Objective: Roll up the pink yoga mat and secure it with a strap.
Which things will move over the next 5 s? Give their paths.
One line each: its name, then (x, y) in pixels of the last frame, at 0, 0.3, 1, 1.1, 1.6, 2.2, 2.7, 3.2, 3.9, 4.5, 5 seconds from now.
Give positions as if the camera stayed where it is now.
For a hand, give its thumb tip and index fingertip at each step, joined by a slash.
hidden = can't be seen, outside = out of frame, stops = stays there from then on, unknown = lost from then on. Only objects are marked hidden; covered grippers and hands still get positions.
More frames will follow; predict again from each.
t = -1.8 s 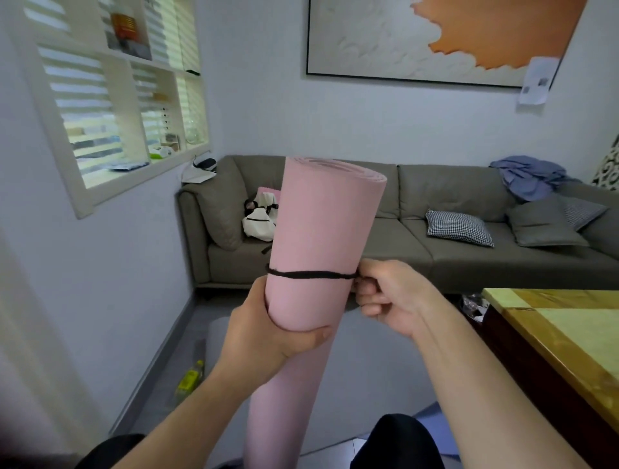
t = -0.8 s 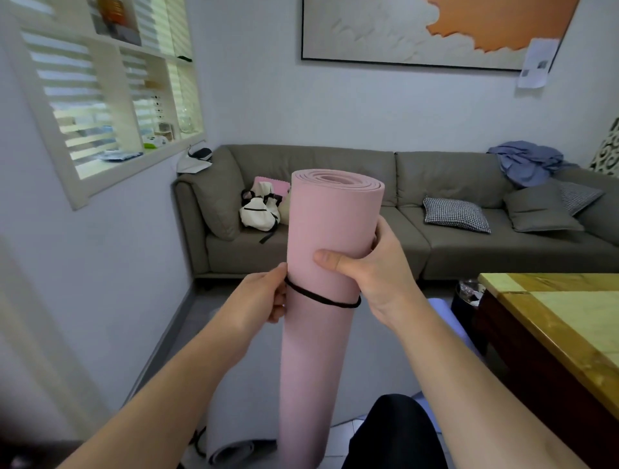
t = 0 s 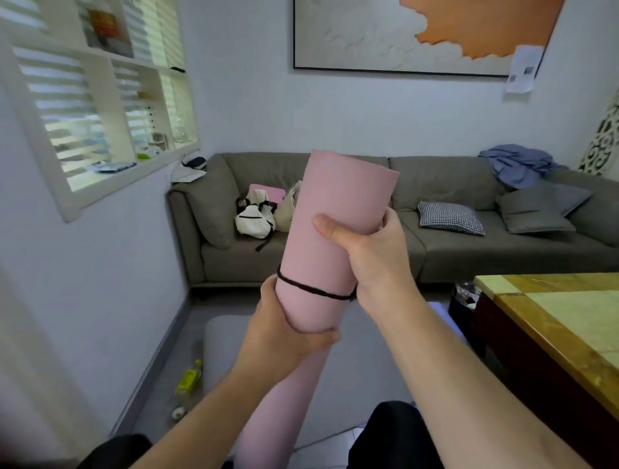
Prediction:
pink yoga mat: (311, 308) (300, 297) (298, 305) (304, 304) (313, 305) (321, 281) (289, 276) (292, 266) (282, 278) (186, 308) outside
black elastic strap: (313, 290) (304, 283) (300, 295) (305, 294) (313, 304) (311, 310) (290, 294) (292, 297) (287, 303) (223, 355) (51, 454)
left hand: (343, 339)/(288, 277) (324, 325)/(284, 273) (322, 336)/(289, 282) (325, 335)/(294, 281) (278, 271)/(273, 298) (278, 345)/(272, 330) (316, 321)/(271, 286) (315, 320)/(272, 274) (299, 322)/(266, 272) (158, 282)/(122, 232) outside
right hand: (315, 227)/(352, 206) (338, 253)/(336, 274) (360, 249)/(346, 237) (338, 241)/(344, 216) (306, 258)/(344, 215) (318, 231)/(359, 198) (336, 257)/(334, 278) (332, 305)/(337, 308) (261, 210)/(304, 181) (151, 322)/(161, 237) outside

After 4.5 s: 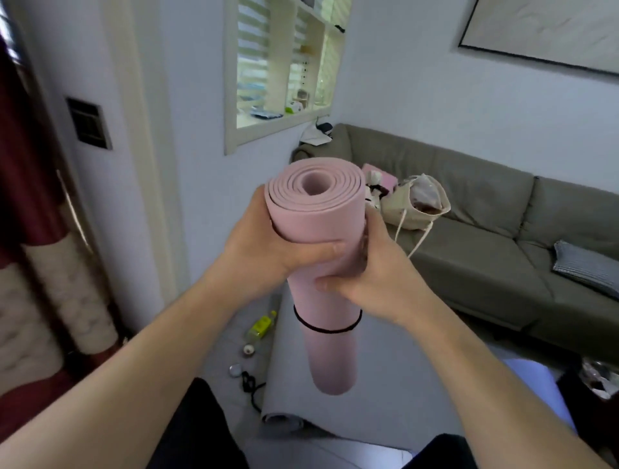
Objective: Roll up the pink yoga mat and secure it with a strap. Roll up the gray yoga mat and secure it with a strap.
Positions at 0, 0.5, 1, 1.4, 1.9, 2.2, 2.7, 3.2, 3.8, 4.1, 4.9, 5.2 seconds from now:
pink yoga mat: (323, 276) (144, 301) (125, 316) (124, 318) (107, 321) stops
black elastic strap: (327, 330) (160, 344) (132, 344) (127, 344) (114, 340) stops
gray yoga mat: (387, 387) (387, 387) (387, 387) (387, 387) (387, 387) (387, 387) (368, 355) (377, 338) (413, 308) (416, 288) (456, 279) (492, 341)
left hand: (341, 248)/(316, 184) (100, 246)/(82, 220) (100, 266)/(83, 251) (99, 267)/(81, 250) (196, 296)/(202, 286) (282, 315)/(285, 314) (298, 313)/(303, 312) (348, 304)/(338, 317) (439, 290)/(418, 285) (441, 270)/(428, 252) (447, 280)/(464, 208) (445, 319)/(493, 271)
right hand: (315, 284)/(345, 200) (138, 287)/(108, 234) (132, 302)/(109, 254) (140, 301)/(115, 254) (244, 345)/(238, 329) (312, 407)/(314, 399) (284, 385)/(277, 388) (364, 333)/(352, 339) (403, 372)/(385, 378) (438, 345)/(429, 360) (549, 272)/(580, 263) (455, 309)/(464, 290)

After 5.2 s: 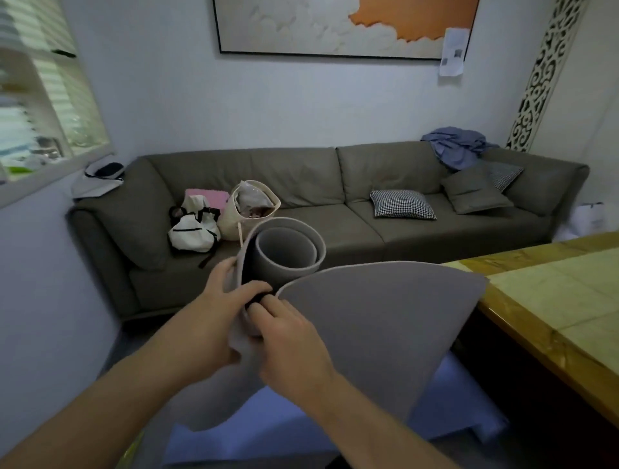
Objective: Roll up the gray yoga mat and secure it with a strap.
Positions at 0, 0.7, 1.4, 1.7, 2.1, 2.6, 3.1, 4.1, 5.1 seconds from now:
gray yoga mat: (334, 329) (311, 354) (311, 341) (247, 391) (212, 401) (236, 336) outside outside outside
left hand: (247, 369)/(271, 289) (206, 296)/(186, 293) (343, 310)/(345, 291) (228, 342)/(264, 331) (202, 342)/(197, 354) (168, 315)/(180, 307) outside/(106, 413) outside outside
right hand: (254, 350)/(251, 327) (402, 329)/(420, 323) (270, 427)/(274, 398) (330, 360)/(318, 332) (264, 398)/(255, 327) (273, 282)/(265, 263) outside outside outside

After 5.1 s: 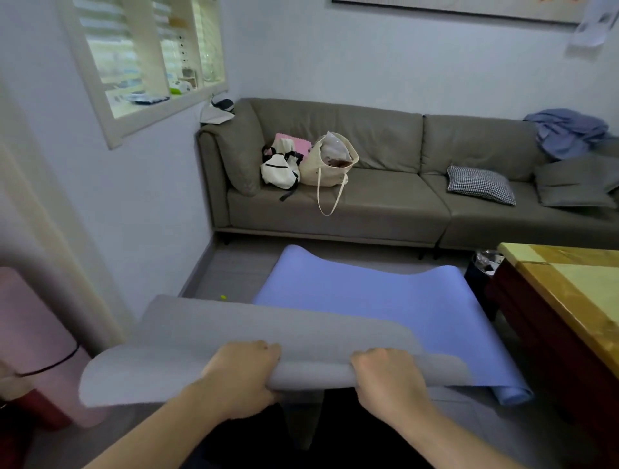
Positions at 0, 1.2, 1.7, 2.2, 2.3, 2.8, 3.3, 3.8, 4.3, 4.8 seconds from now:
gray yoga mat: (290, 348) (276, 356) (279, 359) (272, 357) stops
left hand: (283, 391)/(272, 360) (250, 427)/(237, 406) (250, 388)/(239, 380) (274, 396)/(240, 402) (273, 391)/(238, 401) (266, 387)/(251, 384) (239, 373)/(212, 398) (242, 373)/(207, 389) (246, 379)/(230, 385) (245, 397)/(235, 385)
right hand: (375, 390)/(367, 382) (337, 392)/(339, 391) (338, 425)/(343, 403) (340, 394)/(340, 390) (337, 396)/(342, 391) (307, 376)/(328, 379) (317, 370)/(344, 387) (319, 366)/(352, 380) (318, 370)/(350, 373) (327, 377)/(343, 379)

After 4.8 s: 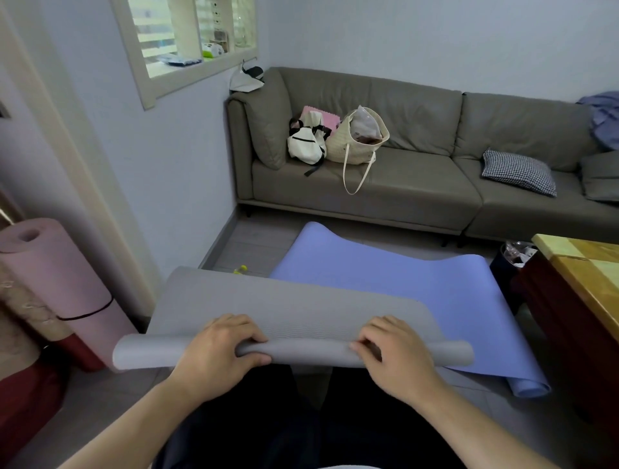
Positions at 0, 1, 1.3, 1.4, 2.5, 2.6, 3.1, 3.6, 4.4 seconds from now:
gray yoga mat: (298, 327) (302, 326) (299, 327) (300, 327) (297, 321) (298, 321) (297, 321) (299, 317) (299, 313)
left hand: (271, 358)/(262, 347) (277, 325)/(263, 325) (268, 347)/(261, 347) (284, 351)/(264, 350) (283, 328)/(258, 331) (283, 328)/(260, 328) (278, 322)/(260, 324) (284, 345)/(272, 327) (284, 314)/(267, 311)
right hand: (351, 348)/(366, 352) (362, 330)/(382, 342) (357, 336)/(366, 341) (358, 335)/(366, 340) (350, 338)/(364, 328) (350, 334)/(367, 329) (346, 330)/(361, 335) (341, 343)/(363, 323) (335, 340)/(355, 319)

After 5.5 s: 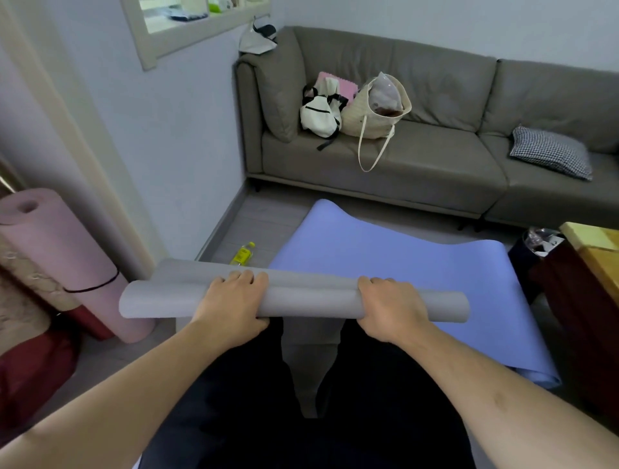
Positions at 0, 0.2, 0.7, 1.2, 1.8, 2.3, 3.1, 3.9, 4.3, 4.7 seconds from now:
gray yoga mat: (300, 296) (303, 286) (303, 309) (300, 310) (302, 308) (302, 306) (301, 296) (299, 307) stops
left hand: (267, 316)/(259, 288) (245, 318)/(250, 291) (256, 331)/(258, 313) (288, 338)/(261, 307) (295, 330)/(268, 307) (297, 317)/(270, 300) (297, 320)/(270, 287) (274, 333)/(263, 308) (274, 338)/(265, 300) (272, 323)/(262, 293)
right hand: (364, 309)/(367, 295) (378, 294)/(379, 282) (367, 341)/(370, 319) (372, 339)/(375, 322) (368, 338)/(369, 319) (359, 343)/(367, 313) (375, 312)/(365, 287) (372, 339)/(364, 315) (369, 334)/(371, 312) (353, 336)/(362, 300)

